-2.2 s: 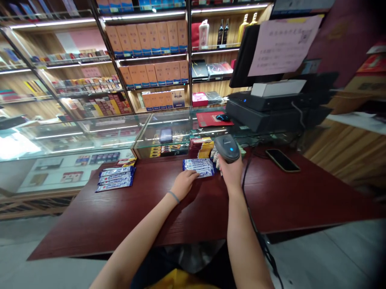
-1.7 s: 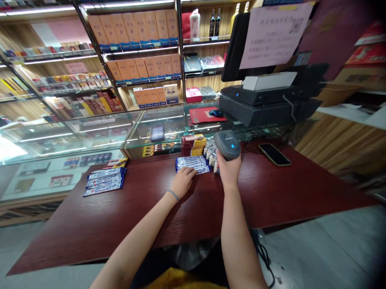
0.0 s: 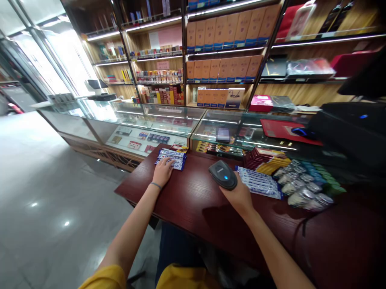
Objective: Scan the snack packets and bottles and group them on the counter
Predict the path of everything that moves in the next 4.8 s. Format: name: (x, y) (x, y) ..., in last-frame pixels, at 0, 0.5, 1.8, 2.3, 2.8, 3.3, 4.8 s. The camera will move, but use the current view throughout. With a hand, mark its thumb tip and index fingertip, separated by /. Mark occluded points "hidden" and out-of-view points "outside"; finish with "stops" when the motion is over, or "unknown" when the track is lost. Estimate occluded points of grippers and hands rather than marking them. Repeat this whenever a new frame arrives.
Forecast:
gray handheld barcode scanner: (223, 175) (219, 179) (224, 181) (251, 174) (305, 190) (334, 203) (271, 174)
blue and white snack packet: (173, 166) (172, 167) (202, 170) (213, 167) (273, 194) (280, 198) (259, 184)
left hand: (172, 167)/(175, 161) (174, 167)/(174, 167) (200, 165)/(202, 164) (211, 168)/(209, 161) (252, 194)/(257, 191) (262, 196)/(271, 197) (224, 172)/(229, 169)
right hand: (221, 184)/(226, 177) (218, 187)/(221, 179) (226, 190)/(229, 182) (249, 184)/(254, 174) (297, 199)/(309, 187) (325, 212)/(335, 203) (266, 182)/(273, 172)

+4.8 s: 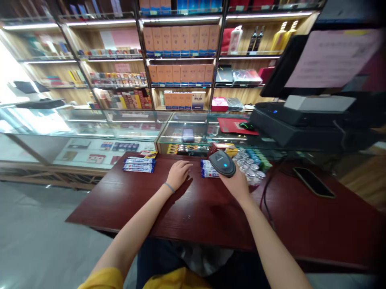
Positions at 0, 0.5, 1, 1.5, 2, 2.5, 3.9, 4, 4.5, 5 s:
gray handheld barcode scanner: (223, 164) (190, 169) (188, 174) (190, 174) (191, 175) (185, 182) (263, 158) (267, 157) (269, 158) (233, 163)
blue and white snack packet: (138, 167) (138, 167) (138, 167) (148, 169) (151, 169) (153, 171) (225, 176) (226, 176) (225, 176) (220, 179)
blue and white snack packet: (138, 170) (138, 170) (145, 173) (156, 177) (150, 172) stops
left hand: (189, 170)/(194, 166) (144, 172)/(148, 167) (144, 175)/(144, 173) (154, 177)/(153, 178) (152, 166)/(152, 170) (154, 169)/(157, 170) (219, 180)/(221, 179) (219, 180)/(222, 180) (222, 181)/(222, 179) (198, 172)/(201, 168)
right hand: (220, 171)/(224, 162) (190, 177)/(193, 171) (188, 180)/(192, 176) (189, 180)/(193, 176) (190, 181)/(192, 178) (186, 188)/(187, 181) (250, 161)/(251, 166) (253, 161)/(255, 167) (254, 161)/(257, 168) unknown

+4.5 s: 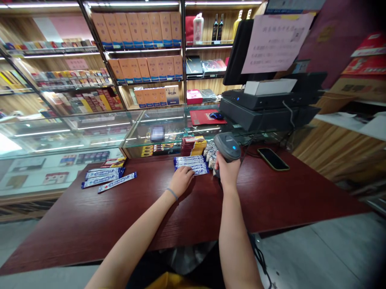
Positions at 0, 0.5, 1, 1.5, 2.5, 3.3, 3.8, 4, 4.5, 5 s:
gray handheld barcode scanner: (228, 146) (197, 158) (171, 168) (162, 176) (155, 186) (176, 162) (215, 162) (225, 165) (229, 165) (218, 162)
blue and white snack packet: (194, 171) (187, 176) (187, 176) (187, 176) (187, 176) hidden hidden hidden hidden hidden
blue and white snack packet: (118, 182) (118, 182) (122, 180) (122, 182) (123, 179) (140, 171) (192, 173) (196, 175) stops
left hand: (194, 176)/(195, 174) (168, 172)/(171, 167) (121, 183)/(125, 176) (119, 184)/(121, 183) (121, 178)/(124, 177) (140, 176)/(143, 170) (184, 179)/(189, 176) (192, 178)/(196, 176) (193, 179)/(197, 176) (186, 177)/(187, 172)

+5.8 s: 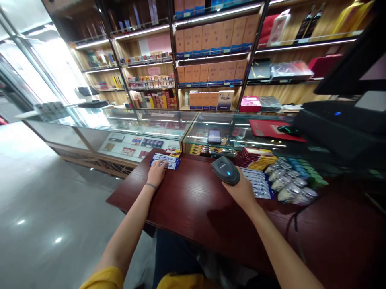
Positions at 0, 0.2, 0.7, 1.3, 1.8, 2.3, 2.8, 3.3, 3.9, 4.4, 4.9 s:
gray handheld barcode scanner: (226, 170) (219, 175) (223, 177) (209, 186) (211, 184) (228, 175) (281, 188) (321, 202) (323, 203) (324, 203) (286, 187)
blue and white snack packet: (167, 166) (165, 165) (172, 164) (181, 170) (181, 169) (193, 166) (252, 193) (263, 198) (263, 193) (262, 193) (254, 191)
left hand: (165, 168)/(168, 163) (163, 168)/(166, 163) (171, 166)/(174, 163) (181, 168)/(183, 170) (181, 169)/(182, 168) (192, 170)/(191, 165) (233, 190)/(238, 187) (252, 199)/(257, 199) (251, 194)/(257, 193) (251, 193)/(256, 191) (223, 179)/(228, 173)
right hand: (224, 180)/(228, 173) (218, 184)/(222, 177) (221, 185)/(226, 178) (212, 194)/(213, 182) (214, 193)/(215, 182) (229, 186)/(233, 175) (276, 197)/(285, 188) (314, 212)/(327, 206) (315, 213)/(327, 209) (317, 214)/(328, 207) (281, 196)/(290, 186)

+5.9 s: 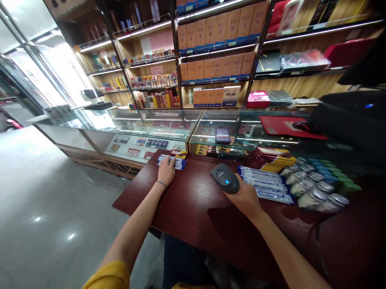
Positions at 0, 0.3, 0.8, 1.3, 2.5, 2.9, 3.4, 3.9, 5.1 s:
gray handheld barcode scanner: (224, 178) (226, 180) (233, 179) (225, 183) (311, 194) (354, 215) (353, 217) (323, 202) (207, 179)
blue and white snack packet: (174, 166) (175, 165) (188, 159) (204, 169) (259, 185) (279, 189) (275, 188) (271, 187) hidden
left hand: (172, 168)/(176, 159) (172, 167)/(177, 162) (187, 163)/(188, 158) (207, 170)/(205, 167) (243, 188)/(249, 184) (266, 193)/(276, 193) (267, 193)/(274, 192) (250, 184)/(257, 179) (169, 171)/(173, 166)
right hand: (225, 187)/(227, 179) (228, 188)/(228, 182) (231, 187)/(235, 177) (226, 191)/(229, 182) (304, 205)/(315, 191) (350, 229)/(360, 220) (352, 232)/(362, 226) (319, 215)/(330, 203) (209, 189)/(211, 180)

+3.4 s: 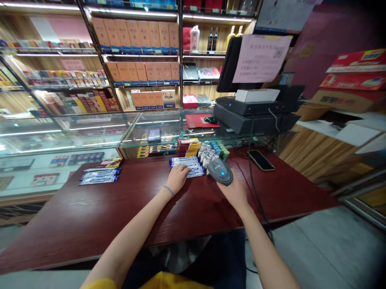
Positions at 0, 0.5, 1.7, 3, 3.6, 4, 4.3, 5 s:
gray handheld barcode scanner: (220, 171) (208, 168) (136, 179) (141, 182) (154, 170) (188, 166) (210, 166) (218, 166)
blue and white snack packet: (97, 181) (97, 181) (104, 183) (118, 178) (128, 169) (170, 163) (185, 161) (188, 160)
left hand: (187, 173)/(192, 171) (173, 171)/(178, 165) (98, 185)/(103, 178) (114, 178)/(118, 177) (127, 173)/(128, 166) (161, 170)/(164, 164) (179, 167)/(182, 164) (183, 162)/(186, 160)
right hand: (219, 180)/(223, 174) (207, 176)/(211, 167) (138, 188)/(140, 179) (146, 189)/(146, 179) (156, 180)/(159, 170) (188, 175)/(191, 166) (209, 175)/(213, 165) (217, 174)/(221, 167)

